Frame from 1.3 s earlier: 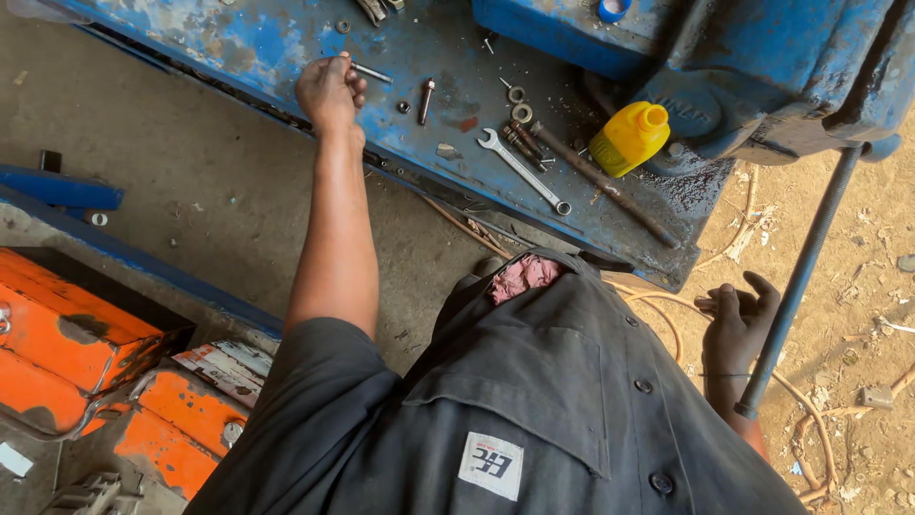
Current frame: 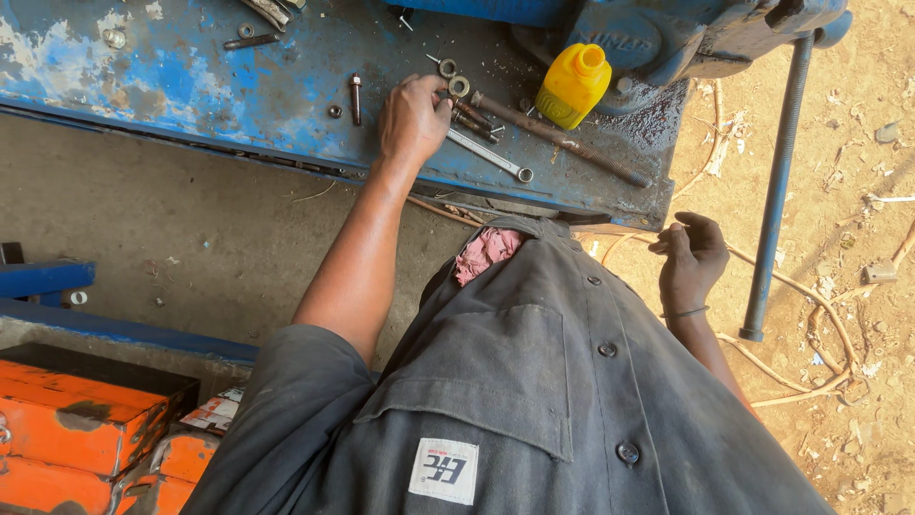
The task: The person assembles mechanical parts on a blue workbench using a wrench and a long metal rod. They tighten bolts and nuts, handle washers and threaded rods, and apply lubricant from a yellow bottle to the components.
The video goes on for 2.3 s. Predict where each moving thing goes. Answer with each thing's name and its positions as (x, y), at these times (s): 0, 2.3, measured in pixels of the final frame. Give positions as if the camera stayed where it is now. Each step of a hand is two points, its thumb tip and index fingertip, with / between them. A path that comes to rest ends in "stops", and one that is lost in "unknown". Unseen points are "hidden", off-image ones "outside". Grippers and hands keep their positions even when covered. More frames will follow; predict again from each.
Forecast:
long blue metal vise handle: (778, 186) (748, 149)
left hand: (446, 102)/(443, 87) outside
right hand: (677, 224)/(676, 215) (725, 247)/(706, 249)

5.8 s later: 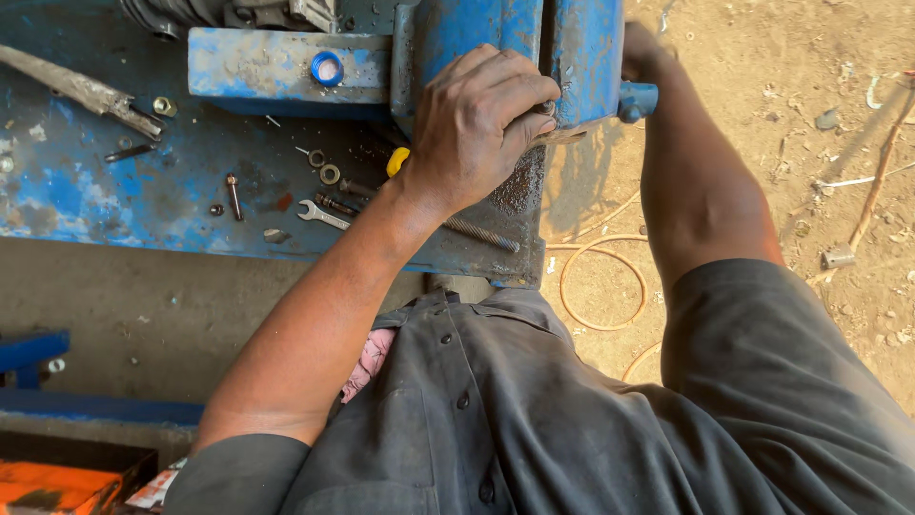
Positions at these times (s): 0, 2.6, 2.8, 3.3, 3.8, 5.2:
long blue metal vise handle: hidden (610, 193) (608, 190) (595, 190) (613, 206) (608, 245)
right hand: (568, 83)/(551, 40) (601, 287)/(576, 304) (603, 287)/(579, 309) (585, 283)/(578, 294) (599, 303)/(599, 317) (619, 321)/(603, 357)

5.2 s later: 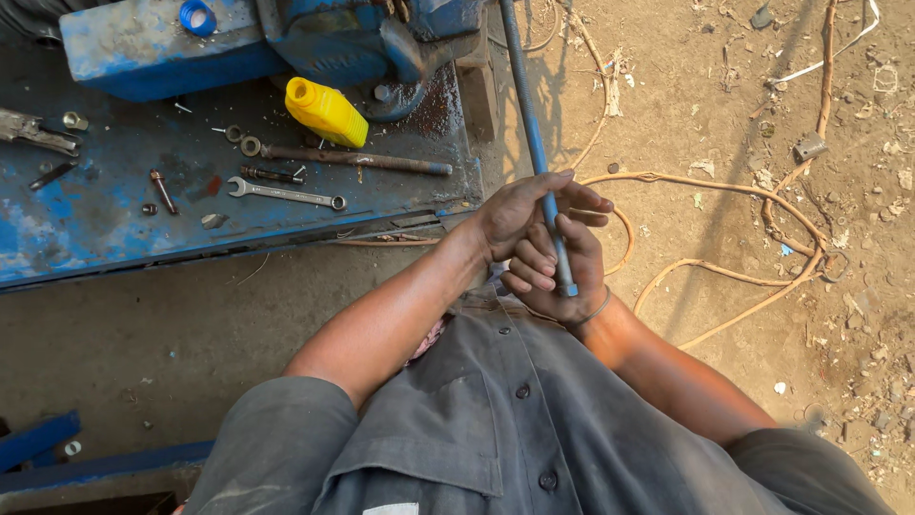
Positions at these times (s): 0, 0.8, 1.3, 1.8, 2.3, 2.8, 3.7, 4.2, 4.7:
long blue metal vise handle: (535, 143) (538, 143) (540, 129) (553, 119) (558, 136) (556, 119) (545, 24) (537, 138) (540, 146)
left hand: (565, 175)/(599, 206) (513, 252)/(549, 212) (527, 269)/(542, 254) (498, 232)/(513, 248) (559, 125)/(601, 160) (633, 191)/(623, 173) (690, 114)/(644, 111) (588, 218)/(581, 213) (465, 223)/(446, 189)
right hand: (565, 216)/(560, 256) (602, 228)/(601, 227) (614, 217)/(613, 211) (568, 129)/(559, 169) (608, 270)/(631, 221) (622, 253)/(600, 229) (696, 130)/(694, 130) (557, 244)/(569, 252) (603, 209)/(604, 214)

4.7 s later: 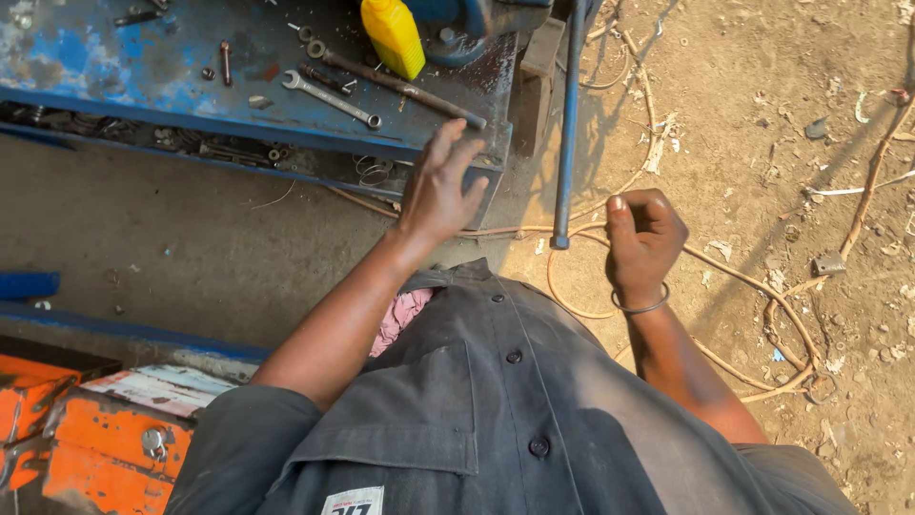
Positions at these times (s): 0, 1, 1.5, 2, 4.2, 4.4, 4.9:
yellow lubricant bottle: (392, 36) (392, 36) (397, 31) outside outside outside (399, 89)
left hand: (484, 182)/(478, 143) (395, 140)/(401, 134) (387, 141)/(390, 127) (390, 110)/(389, 95) outside (411, 30)/(408, 13) (371, 131)/(379, 127)
right hand: (614, 200)/(613, 208) (469, 196)/(482, 202) (430, 90)/(462, 45) (435, 66)/(470, 26) outside (574, 18)/outside (424, 136)/(442, 96)

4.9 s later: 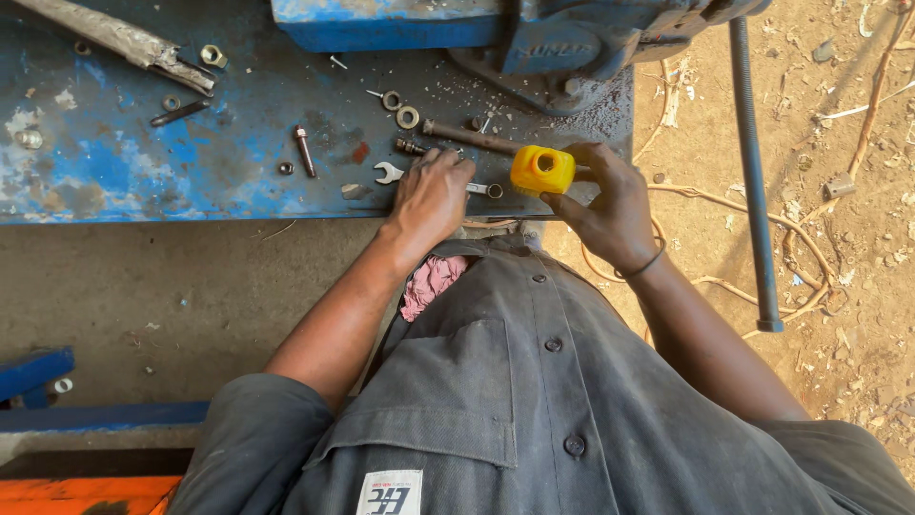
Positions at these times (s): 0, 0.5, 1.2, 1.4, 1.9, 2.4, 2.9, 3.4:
yellow lubricant bottle: (542, 170) (499, 146) (334, 88) (333, 88) stops
silver combination wrench: (437, 182) (415, 189) (328, 190) (330, 189) (506, 96) (752, 6) (748, 15) (750, 15)
left hand: (455, 184)/(461, 177) (437, 180)/(443, 172) (305, 173)/(296, 162) (306, 172)/(298, 163) (504, 82)/(500, 69) outside outside outside
right hand: (543, 197)/(563, 153) (506, 168)/(527, 123) (350, 104)/(353, 55) (350, 106)/(353, 54) (515, 164)/(528, 109) (791, 74)/(786, 39) (804, 44)/(790, 28) (780, 49)/(815, 63)

